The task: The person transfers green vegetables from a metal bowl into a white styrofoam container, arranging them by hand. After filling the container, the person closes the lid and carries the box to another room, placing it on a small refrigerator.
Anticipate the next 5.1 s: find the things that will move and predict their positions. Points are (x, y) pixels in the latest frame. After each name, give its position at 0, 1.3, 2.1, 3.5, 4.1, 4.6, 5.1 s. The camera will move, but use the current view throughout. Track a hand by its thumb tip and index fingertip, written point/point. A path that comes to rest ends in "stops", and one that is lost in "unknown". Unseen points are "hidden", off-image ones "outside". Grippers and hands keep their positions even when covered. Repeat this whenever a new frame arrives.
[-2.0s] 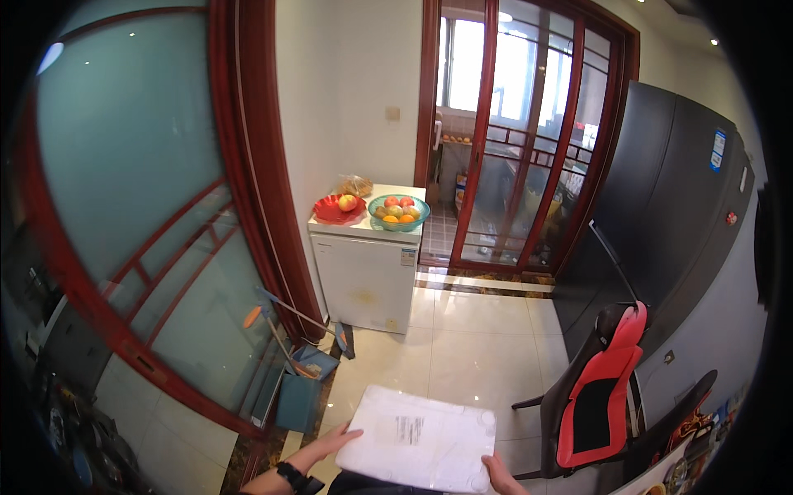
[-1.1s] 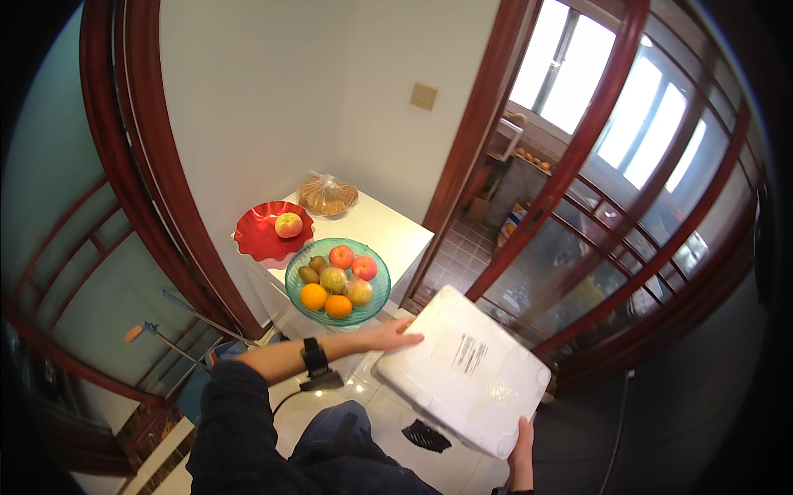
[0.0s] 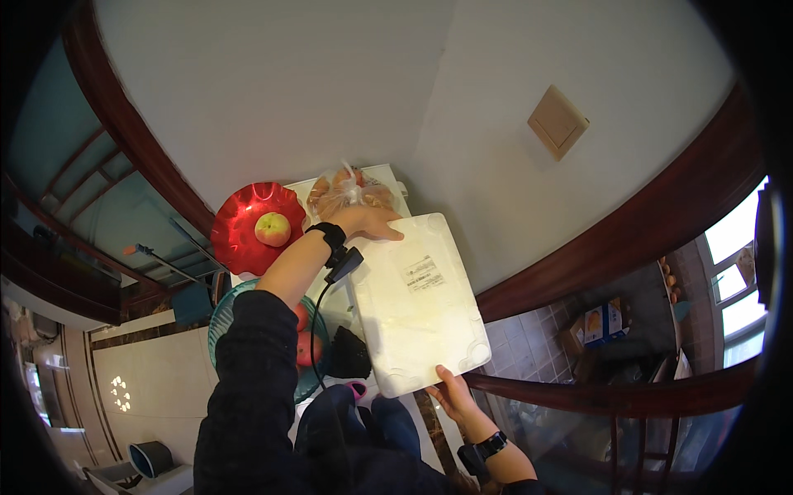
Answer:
white styrofoam box: (416, 303) (415, 276) hidden hidden hidden hidden hidden
small black mesh piece: (347, 355) (311, 422) outside hidden hidden hidden hidden
left hand: (400, 238)/(399, 230) (317, 437)/(310, 435) outside (136, 465)/(138, 463) unknown
right hand: (439, 366)/(437, 358) (455, 329)/(443, 333) (177, 404)/(177, 403) (59, 389)/(61, 391) (52, 411)/(54, 413) unknown

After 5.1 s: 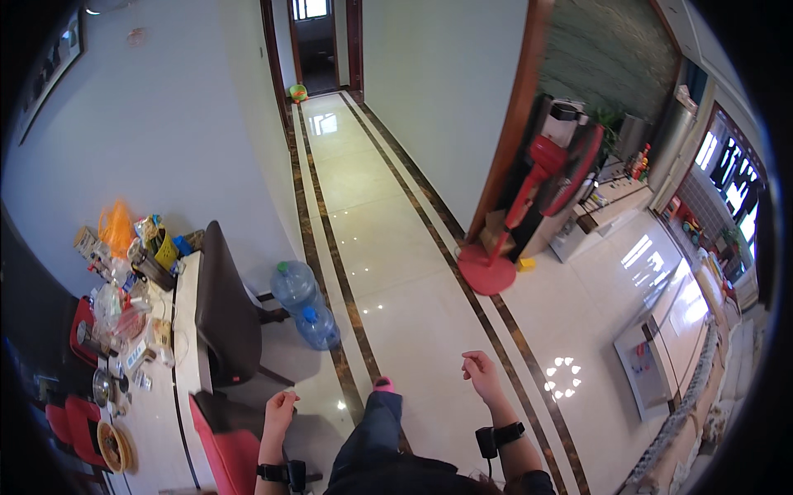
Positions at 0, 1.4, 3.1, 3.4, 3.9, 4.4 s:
left hand: (293, 390)/(299, 400) (324, 118)/(323, 121) (312, 73)/(313, 75) (324, 63)/(325, 64) (343, 56)/(343, 58) (372, 54)/(372, 56)
right hand: (468, 360)/(464, 357) (391, 114)/(390, 115) (346, 63)/(345, 65) (352, 59)/(351, 61) (364, 53)/(364, 55) (390, 57)/(390, 58)

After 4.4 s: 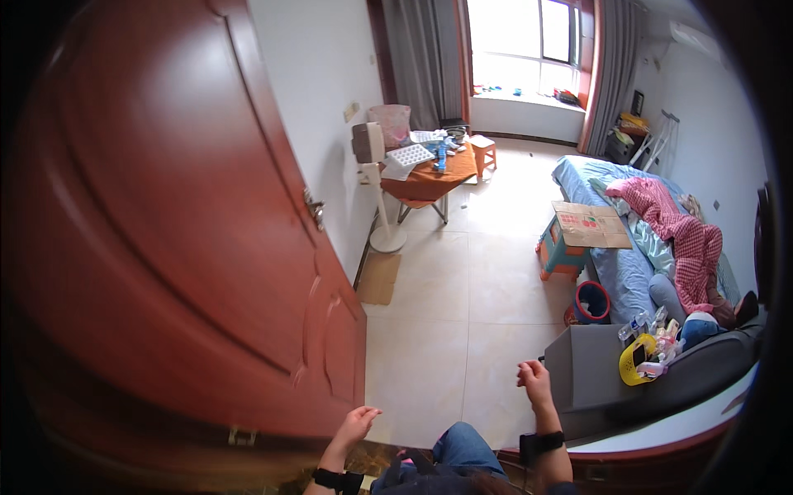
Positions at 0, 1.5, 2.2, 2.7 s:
left hand: (376, 409)/(382, 412) (473, 161)/(475, 165) (490, 154)/(490, 158) (485, 192)/(485, 194)
right hand: (522, 365)/(518, 367) (548, 170)/(546, 173) (518, 143)/(517, 145) (506, 176)/(506, 178)

